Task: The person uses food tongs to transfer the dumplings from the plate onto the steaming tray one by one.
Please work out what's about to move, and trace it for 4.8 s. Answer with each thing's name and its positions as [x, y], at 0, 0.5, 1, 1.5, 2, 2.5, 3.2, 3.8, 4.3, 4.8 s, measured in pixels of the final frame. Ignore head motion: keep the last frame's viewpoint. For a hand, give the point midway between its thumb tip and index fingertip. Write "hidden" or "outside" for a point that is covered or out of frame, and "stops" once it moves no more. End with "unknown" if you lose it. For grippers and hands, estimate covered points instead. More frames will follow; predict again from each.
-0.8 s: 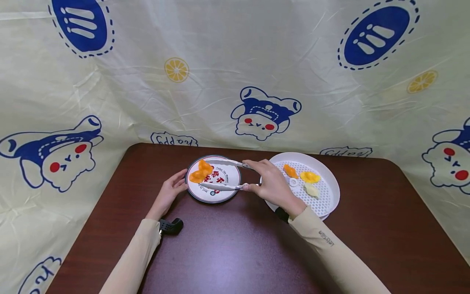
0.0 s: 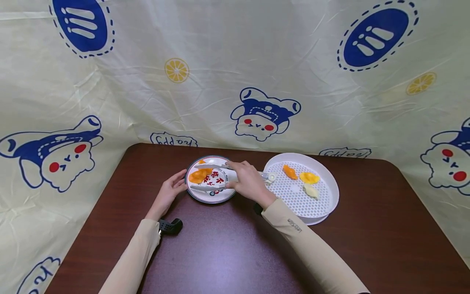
white and steel food tongs: [226, 177] [223, 177] [226, 179] [237, 174] [262, 176] [305, 185] [323, 191] [321, 190] [314, 187] [308, 185]
orange dumpling: [198, 176] [198, 177] [200, 178] [208, 173] [235, 173] [273, 177] [293, 182] [290, 182] [288, 186] [288, 186]
right hand: [234, 174] [232, 175] [234, 174] [244, 169] [274, 173] [313, 182] [330, 187] [328, 187] [324, 185] [315, 181]

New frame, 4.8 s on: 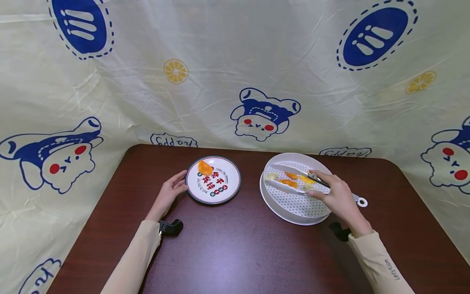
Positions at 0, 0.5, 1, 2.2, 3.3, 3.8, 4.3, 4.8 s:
white and steel food tongs: [308, 185] [275, 185] [250, 182] [227, 178] [244, 174] [271, 173] [295, 181] [315, 195]
orange dumpling: [206, 168] [206, 168] [206, 168] [204, 171] [220, 170] [244, 167] [267, 173] [284, 184]
right hand: [315, 181] [285, 182] [259, 178] [235, 173] [250, 169] [278, 168] [300, 176] [320, 190]

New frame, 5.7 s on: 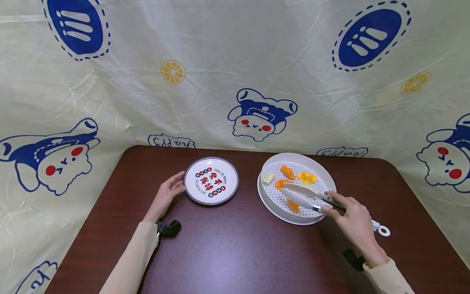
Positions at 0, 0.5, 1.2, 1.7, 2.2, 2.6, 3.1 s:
white and steel food tongs: [325, 205] [311, 196] [271, 183] [256, 182] [248, 187] [243, 196] hidden
orange dumpling: [293, 206] [282, 201] stops
right hand: [331, 199] [318, 193] [284, 180] [267, 180] [258, 186] [253, 193] unknown

